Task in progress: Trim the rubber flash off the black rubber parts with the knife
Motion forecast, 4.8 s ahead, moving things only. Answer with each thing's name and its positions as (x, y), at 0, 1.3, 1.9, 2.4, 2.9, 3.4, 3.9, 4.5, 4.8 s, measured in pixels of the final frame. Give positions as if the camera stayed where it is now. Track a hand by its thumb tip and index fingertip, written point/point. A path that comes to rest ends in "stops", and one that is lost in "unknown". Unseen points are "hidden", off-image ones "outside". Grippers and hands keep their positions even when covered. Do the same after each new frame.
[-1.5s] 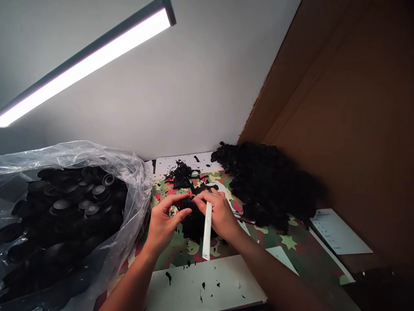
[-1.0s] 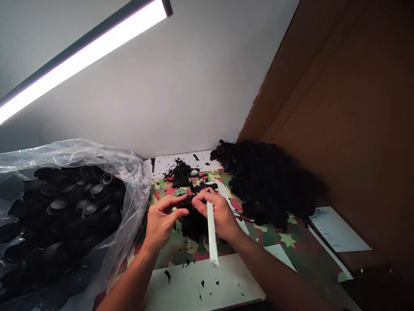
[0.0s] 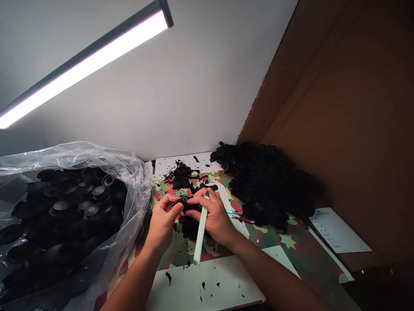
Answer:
white-handled knife: (202, 228) (196, 233) (197, 232) (210, 234) (214, 227) (221, 238) (223, 225) (219, 218) (229, 218)
black rubber part: (183, 206) (185, 206) (183, 207) (169, 194) (186, 203) (187, 206) (177, 205) (170, 218) (100, 208)
left hand: (183, 203)/(179, 202) (183, 208)/(192, 205) (184, 211)/(187, 216) (168, 186)/(172, 186) (192, 208)/(187, 198) (189, 210)/(184, 201) (172, 200)/(180, 197) (163, 215)/(165, 207) (86, 206)/(95, 200)
right hand: (185, 208)/(186, 204) (186, 205)/(188, 209) (190, 207)/(187, 212) (203, 200)/(201, 211) (193, 199)/(191, 203) (194, 203)/(195, 215) (204, 191)/(209, 206) (207, 192)/(208, 203) (214, 192)/(220, 209)

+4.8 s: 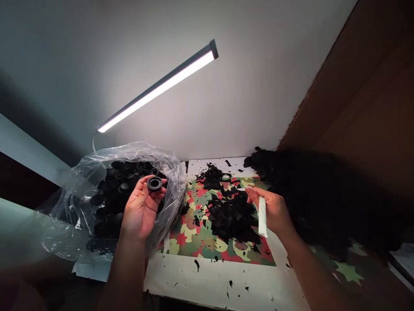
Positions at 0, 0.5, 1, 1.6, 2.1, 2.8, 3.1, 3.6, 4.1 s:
white-handled knife: (262, 215) (259, 215) (255, 210) (233, 217) (239, 223) (242, 227) (240, 228) (229, 233) (241, 215)
black rubber part: (155, 184) (166, 187) hidden hidden hidden hidden hidden hidden hidden
black rubber part: hidden hidden hidden (222, 196) (217, 199) (217, 204) (217, 203) (217, 201) (214, 197)
left hand: (148, 180)/(152, 178) (161, 183)/(164, 180) (157, 171)/(158, 167) (224, 196)/(221, 186) (213, 202)/(222, 196) (224, 207)/(225, 204) (224, 208)/(225, 205) (220, 193)/(217, 202) (222, 199)/(218, 194)
right hand: (246, 187)/(253, 206) (243, 188)/(250, 206) (246, 195)/(251, 198) (226, 197)/(231, 206) (220, 198)/(227, 206) (224, 204)/(229, 209) (222, 204)/(227, 209) (219, 205)/(224, 219) (233, 188)/(226, 188)

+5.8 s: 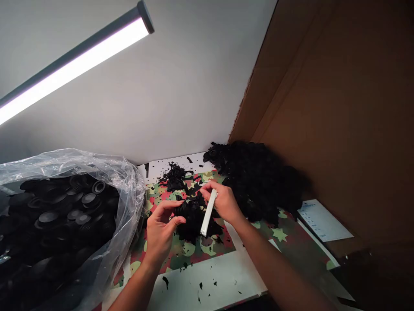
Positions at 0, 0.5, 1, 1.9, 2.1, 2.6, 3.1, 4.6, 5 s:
white-handled knife: (209, 211) (205, 234) (217, 231) (214, 228) (215, 229) (227, 201) (233, 193) (192, 236) (195, 233)
black rubber part: (181, 212) (181, 210) (183, 209) (180, 210) (178, 209) (181, 211) (173, 207) (177, 206) (179, 210)
left hand: (185, 215)/(181, 206) (188, 214)/(183, 205) (185, 215)/(178, 204) (184, 213)/(176, 208) (183, 212)/(176, 209) (183, 216)/(176, 213) (170, 205)/(169, 207) (186, 211)/(184, 200) (184, 217)/(188, 214)
right hand: (201, 189)/(202, 196) (185, 206)/(187, 214) (192, 201)/(191, 207) (185, 214)/(188, 218) (184, 214)/(187, 218) (206, 186)/(205, 192) (209, 184)/(211, 190) (183, 208)/(190, 220) (183, 213)/(191, 222)

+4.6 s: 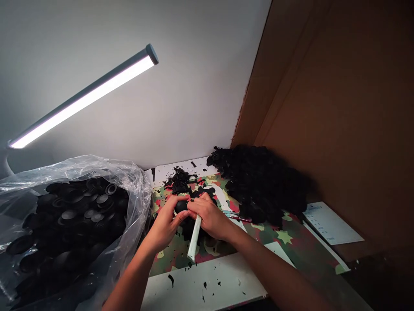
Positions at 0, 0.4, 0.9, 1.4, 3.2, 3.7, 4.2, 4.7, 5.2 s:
white-handled knife: (195, 235) (199, 233) (194, 239) (190, 246) (258, 167) (267, 172) (229, 186) (197, 220) (223, 203)
black rubber part: hidden hidden hidden hidden hidden hidden hidden (189, 204) (181, 204)
left hand: (189, 211)/(188, 201) (188, 217)/(192, 214) (191, 225)/(189, 218) (185, 206)/(185, 211) (176, 213)/(179, 202) (127, 207)/(136, 202) (95, 197)/(96, 191) (188, 201)/(189, 193) (183, 206)/(180, 198)
right hand: (187, 209)/(194, 220) (187, 213)/(195, 223) (185, 215)/(192, 222) (187, 215)/(194, 227) (241, 167)/(236, 170) (251, 166)/(237, 174) (237, 190)/(234, 190) (191, 202)/(188, 206) (205, 194)/(195, 196)

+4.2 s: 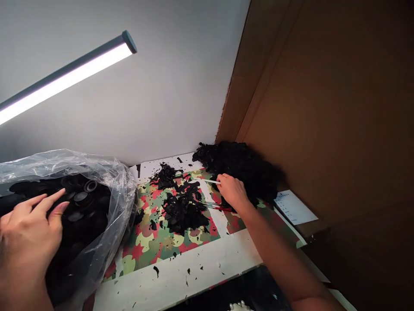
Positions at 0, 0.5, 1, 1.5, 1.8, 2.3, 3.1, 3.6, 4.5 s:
white-handled knife: (212, 181) (180, 214) (204, 196) (193, 217) (187, 223) (198, 199) (180, 225) (172, 228) (194, 206)
black rubber part: hidden (173, 199) (164, 200) (163, 203) (164, 205) (164, 199) (165, 203) (155, 190) (168, 202)
left hand: (69, 197)/(71, 191) (171, 196)/(173, 189) (167, 201)/(164, 194) (170, 204)/(165, 199) (170, 206)/(165, 200) (161, 200)/(162, 195) (171, 204)/(172, 198) (146, 188)/(154, 183) (165, 206)/(166, 198)
right hand: (219, 184)/(217, 185) (175, 197)/(172, 201) (188, 188)/(178, 191) (175, 205)/(171, 210) (177, 199)/(171, 203) (181, 191)/(174, 193) (171, 203)/(176, 212) (166, 209)/(171, 215) (170, 200)/(180, 210)

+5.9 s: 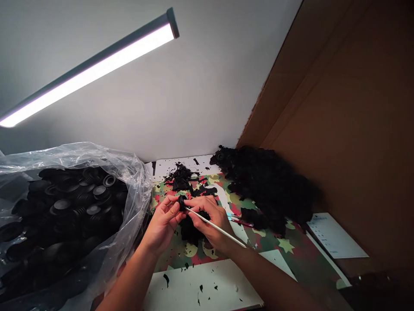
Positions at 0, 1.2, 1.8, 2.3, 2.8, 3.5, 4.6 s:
white-handled knife: (214, 226) (246, 193) (199, 211) (196, 215) (212, 187) (204, 207) (218, 191)
black rubber part: (183, 204) (180, 211) (184, 204) (184, 206) (180, 209) (186, 211) (184, 213)
left hand: (180, 203)/(178, 201) (180, 208)/(176, 215) (182, 205)/(179, 201) (187, 206)/(182, 205) (177, 209)/(174, 208) (191, 214)/(186, 198) (187, 211)/(186, 212)
right hand: (191, 212)/(186, 211) (228, 177)/(230, 184) (189, 207)/(188, 210) (189, 209)/(187, 214) (214, 193)/(215, 195) (188, 207)/(186, 211) (207, 188)/(207, 193)

